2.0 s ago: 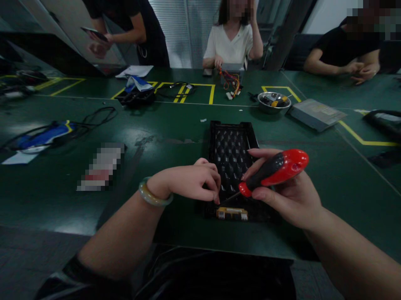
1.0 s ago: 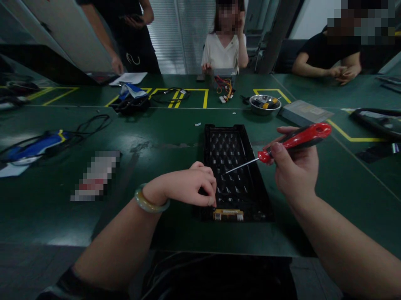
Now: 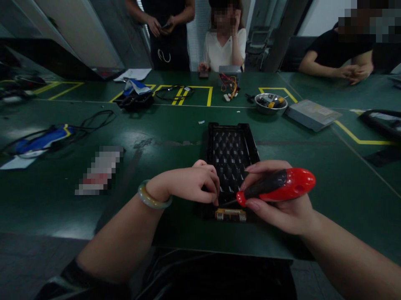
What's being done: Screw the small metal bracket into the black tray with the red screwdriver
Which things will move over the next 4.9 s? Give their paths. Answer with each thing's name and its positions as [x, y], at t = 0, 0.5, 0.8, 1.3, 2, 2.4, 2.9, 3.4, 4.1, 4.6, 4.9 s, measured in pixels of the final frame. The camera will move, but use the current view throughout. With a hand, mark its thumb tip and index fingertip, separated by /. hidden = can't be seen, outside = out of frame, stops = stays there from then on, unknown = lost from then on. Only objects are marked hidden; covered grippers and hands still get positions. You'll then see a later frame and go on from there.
red and black screwdriver: [273, 187] [275, 183] [275, 184] [274, 182] [278, 183] [280, 185] [314, 163] [302, 151] [289, 161] [291, 157] [291, 157]
left hand: [217, 200]/[216, 207] [216, 200]/[217, 207] [216, 200]/[218, 207] [217, 201]/[218, 207] [217, 202]/[217, 206] [217, 203]/[218, 207] [216, 197]/[219, 206] [219, 161]/[222, 158] [224, 166]/[223, 166] [239, 203]/[237, 203] [248, 207]/[250, 204]
right hand: [246, 204]/[250, 170] [249, 201]/[253, 169] [249, 203]/[253, 169] [249, 216]/[259, 178] [247, 198]/[259, 171] [247, 199]/[259, 171] [280, 161]/[300, 149] [274, 150]/[291, 142] [260, 166]/[271, 153] [263, 162]/[272, 150] [263, 162]/[272, 150]

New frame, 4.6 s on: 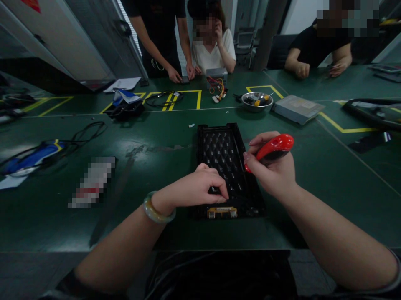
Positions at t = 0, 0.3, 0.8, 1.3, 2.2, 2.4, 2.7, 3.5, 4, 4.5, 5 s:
left hand: [227, 200]/[226, 201] [235, 203]/[238, 200] [237, 204]/[242, 202] [239, 205]/[243, 202] [233, 197]/[239, 194] [234, 195]/[237, 197] [242, 202]/[239, 201] [224, 189]/[224, 187] [222, 184]/[222, 182] [228, 192]/[232, 193] [231, 196]/[238, 197]

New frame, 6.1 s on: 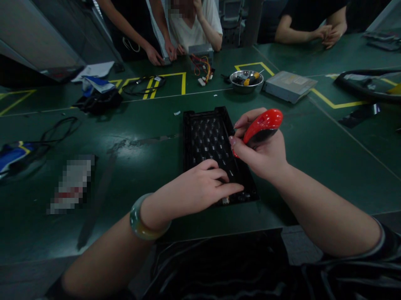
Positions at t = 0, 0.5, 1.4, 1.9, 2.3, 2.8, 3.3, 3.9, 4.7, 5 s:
red and black screwdriver: [257, 131] [257, 132] [292, 137] [271, 149] [263, 147] [256, 143] [258, 146] [258, 144] [256, 146] [257, 149]
left hand: [226, 190]/[243, 187] [227, 192]/[240, 180] [218, 188]/[222, 187] [222, 192]/[224, 190] stops
right hand: [230, 143]/[237, 129] [231, 143]/[237, 131] [252, 147]/[275, 129] [237, 164]/[250, 143] [229, 177]/[244, 142] [239, 168]/[234, 139] [237, 168]/[233, 140] [240, 165]/[235, 137] [238, 169]/[243, 136] [237, 173]/[241, 137]

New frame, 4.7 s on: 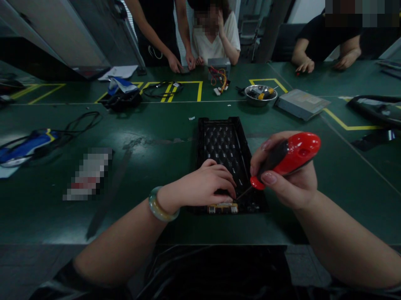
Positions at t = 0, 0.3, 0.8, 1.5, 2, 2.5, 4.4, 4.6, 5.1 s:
left hand: [234, 202]/[235, 200] [235, 201]/[236, 199] [235, 201]/[236, 200] [235, 201]/[236, 199] [235, 201]/[237, 199] [231, 187]/[235, 189] [230, 191]/[235, 192] stops

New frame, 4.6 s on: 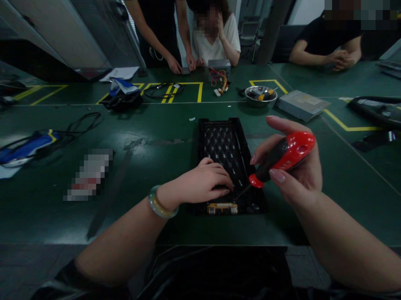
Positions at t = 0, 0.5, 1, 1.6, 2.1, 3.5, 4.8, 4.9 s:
red and black screwdriver: [279, 157] [281, 162] [282, 161] [283, 160] [311, 150] [287, 143] [278, 146] [278, 144]
left hand: [231, 192]/[234, 193] [230, 192]/[235, 193] [231, 194]/[235, 196] [231, 197]/[236, 200] [222, 174]/[227, 174] [212, 185]/[208, 185] [225, 158]/[222, 158] [221, 161]/[221, 158]
right hand: [266, 178]/[274, 120] [259, 187]/[273, 124] [258, 182]/[275, 126] [260, 180]/[278, 125] [285, 158]/[322, 119] [264, 150]/[286, 119] [259, 152]/[280, 124] [259, 151]/[279, 123]

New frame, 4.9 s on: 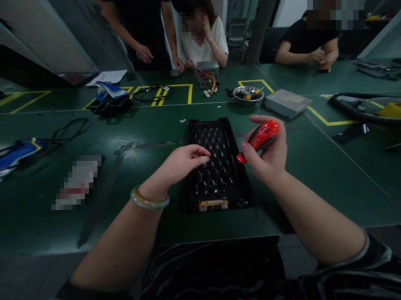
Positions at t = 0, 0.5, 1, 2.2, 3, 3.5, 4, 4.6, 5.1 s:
red and black screwdriver: [258, 140] [258, 139] [255, 140] [252, 149] [253, 144] [254, 141] [255, 143] [283, 140] [273, 152]
small screw: [209, 157] [207, 154] [207, 146] [224, 159] [228, 154] hidden hidden hidden hidden
left hand: [210, 160]/[210, 157] [205, 156]/[208, 151] [206, 148]/[209, 143] [223, 160]/[221, 154] [226, 166]/[225, 156] [230, 198]/[235, 196] [231, 200]/[234, 200] [230, 200]/[232, 197] [231, 201]/[232, 197]
right hand: [241, 148]/[256, 121] [241, 146]/[255, 121] [238, 150]/[250, 122] [227, 164]/[229, 159] [229, 157]/[229, 149] [231, 150]/[230, 145] [232, 153]/[230, 146] [262, 146]/[264, 153] [248, 172]/[249, 163]

